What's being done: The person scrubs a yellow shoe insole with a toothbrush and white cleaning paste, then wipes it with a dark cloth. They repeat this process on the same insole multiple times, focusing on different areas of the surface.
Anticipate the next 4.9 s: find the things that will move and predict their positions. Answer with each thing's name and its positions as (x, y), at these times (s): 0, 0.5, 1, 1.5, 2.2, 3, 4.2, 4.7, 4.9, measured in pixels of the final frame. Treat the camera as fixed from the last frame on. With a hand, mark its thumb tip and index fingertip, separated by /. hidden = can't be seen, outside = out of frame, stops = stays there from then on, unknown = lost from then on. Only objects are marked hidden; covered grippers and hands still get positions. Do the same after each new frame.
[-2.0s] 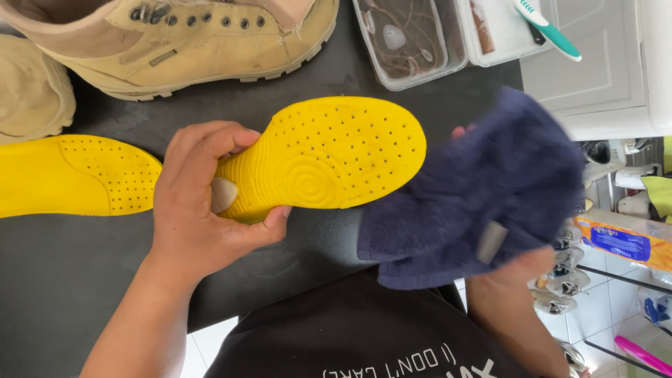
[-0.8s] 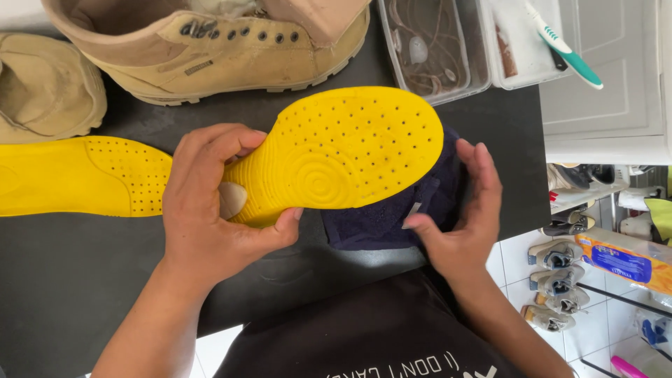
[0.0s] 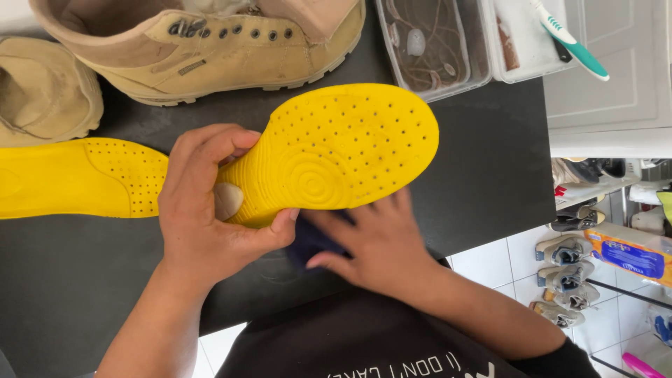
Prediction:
yellow insole with white heel pad: (318, 160) (318, 163) (322, 160) (334, 195) (311, 202) (310, 207) (330, 202) (328, 203) (314, 200)
dark blue cloth: (320, 239) (423, 174) (415, 213) (478, 129) (470, 147) stops
white and teal toothbrush: (567, 38) (567, 38) (567, 38) (567, 38) (567, 38) (569, 85) (555, 67) (462, 84) (459, 78)
left hand: (291, 201)/(252, 142) (293, 204)/(249, 144) (300, 203)/(266, 143) (313, 233)/(304, 174) (320, 229)/(297, 173) (334, 226)/(305, 170) (355, 228)/(330, 166) (340, 251)/(341, 181) (345, 242)/(311, 175)
right hand: (306, 261)/(304, 207) (381, 210)/(399, 165) (383, 251)/(397, 208) (447, 154)/(476, 110) (558, 81)/(593, 55) (580, 104)/(587, 97) (578, 97)/(557, 98) (482, 91)/(478, 92) (479, 80)/(476, 79)

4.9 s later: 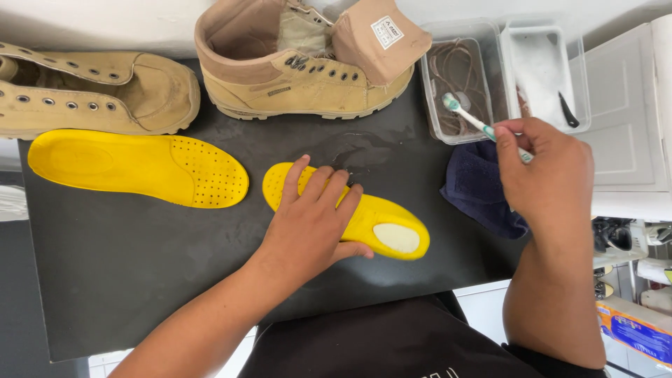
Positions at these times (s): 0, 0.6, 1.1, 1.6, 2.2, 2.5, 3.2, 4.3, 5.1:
yellow insole with white heel pad: (351, 213) (343, 203) (357, 193) (357, 190) (360, 191) (358, 191) (354, 194) (344, 202) (348, 198)
white and teal toothbrush: (485, 128) (496, 141) (420, 205) (400, 213) (397, 200) (418, 202) (415, 182) (376, 196) (403, 199)
left hand: (372, 256)/(352, 191) (344, 235)/(339, 180) (357, 231)/(347, 172) (361, 221)/(339, 173) (360, 223)/(343, 173) (351, 226)/(346, 171) (349, 225)/(345, 173) (314, 231)/(296, 192) (337, 229)/(328, 181)
right hand: (503, 131)/(499, 130) (524, 153)/(512, 161) (434, 217)/(426, 204) (416, 237)/(407, 213) (415, 226)/(404, 202) (452, 208)/(426, 196) (434, 175)/(434, 174) (392, 198)/(379, 189) (421, 202)/(416, 195)

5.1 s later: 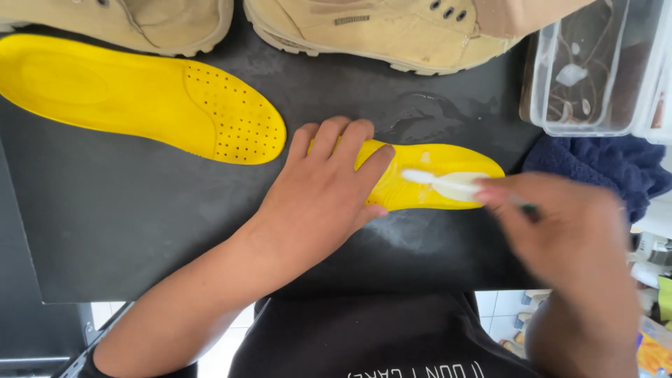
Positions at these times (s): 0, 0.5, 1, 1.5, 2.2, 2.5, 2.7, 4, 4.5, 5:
yellow insole with white heel pad: (402, 176) (401, 189) (394, 188) stops
white and teal toothbrush: (469, 189) (492, 188) (496, 190) (490, 189) (448, 202) (467, 204) (446, 211) (467, 190) (476, 180) (490, 196)
left hand: (379, 208)/(383, 152) (366, 213)/(406, 169) (361, 217)/(405, 170) (361, 212)/(406, 170) (358, 211)/(406, 168) (359, 212)/(405, 168) (359, 214)/(405, 169) (359, 211)/(407, 164) stops
right hand: (489, 195)/(483, 186) (505, 176)/(504, 179) (511, 181)/(514, 183) (510, 178)/(506, 186) (456, 198)/(468, 198) (477, 203)/(483, 204) (450, 209)/(460, 207) (479, 188)/(473, 193) (487, 181)/(489, 181) (512, 191)/(507, 196)

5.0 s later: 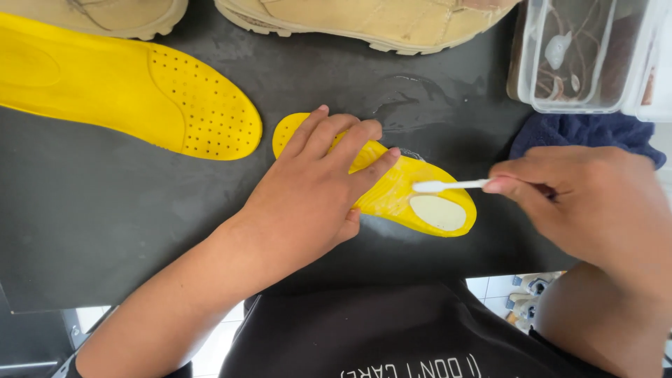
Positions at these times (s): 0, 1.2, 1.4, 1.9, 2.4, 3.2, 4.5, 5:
white and teal toothbrush: (478, 184) (454, 189) (456, 187) (469, 207) (454, 211) (461, 193) (430, 175) (432, 217)
left hand: (346, 203)/(393, 153) (348, 207)/(394, 155) (349, 206)/(394, 156) (360, 207)/(369, 144) (367, 214)/(374, 142) (367, 220)/(374, 144) stops
right hand: (500, 178)/(495, 183) (475, 186)/(467, 189) (467, 181)/(471, 184) (484, 212)/(495, 212) (460, 214)/(465, 213) (469, 192)/(474, 197) (441, 186)/(452, 187) (442, 225)/(444, 224)

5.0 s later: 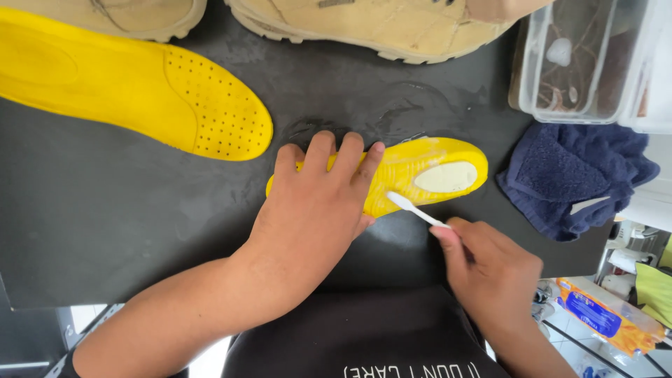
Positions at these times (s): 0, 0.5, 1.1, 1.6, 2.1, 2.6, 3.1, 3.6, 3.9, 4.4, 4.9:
white and teal toothbrush: (433, 220) (470, 226) (464, 203) (495, 186) (484, 181) (475, 188) (447, 170) (474, 183) (457, 188) (458, 177) (467, 167)
left hand: (365, 220)/(373, 145) (365, 213)/(375, 143) (364, 216)/(375, 144) (353, 219)/(382, 154) (357, 222)/(384, 154) (359, 219)/(387, 154) (358, 220)/(386, 153) (357, 219)/(385, 152) (358, 222)/(387, 154) (357, 217)/(387, 153) (354, 216)/(374, 153)
right hand: (442, 228)/(444, 227) (476, 233)/(480, 230) (472, 204)/(480, 206) (511, 178)/(518, 189) (500, 175)/(506, 176) (485, 191)/(495, 190) (461, 167)/(477, 186) (484, 182)/(505, 195) (468, 184)/(482, 190) (467, 175)/(480, 182) (478, 165)/(492, 175)

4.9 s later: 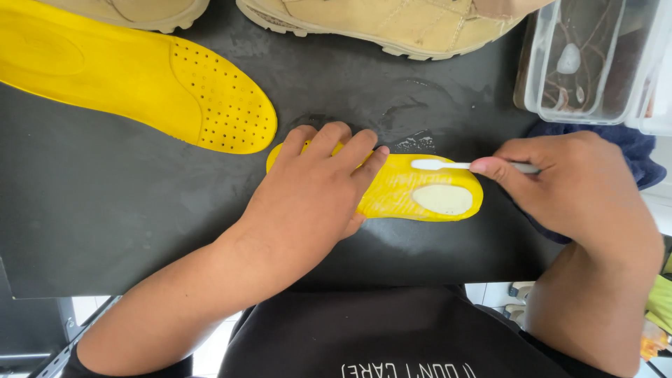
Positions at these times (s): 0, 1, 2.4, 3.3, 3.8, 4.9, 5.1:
white and teal toothbrush: (470, 166) (473, 182) (474, 228) (414, 223) (462, 226) (479, 188) (455, 177)
right hand: (481, 164)/(495, 174) (481, 185)/(496, 195) (483, 230)/(493, 236) (422, 229)/(443, 236) (465, 230)/(482, 236) (487, 192)/(507, 200) (464, 177)/(484, 187)

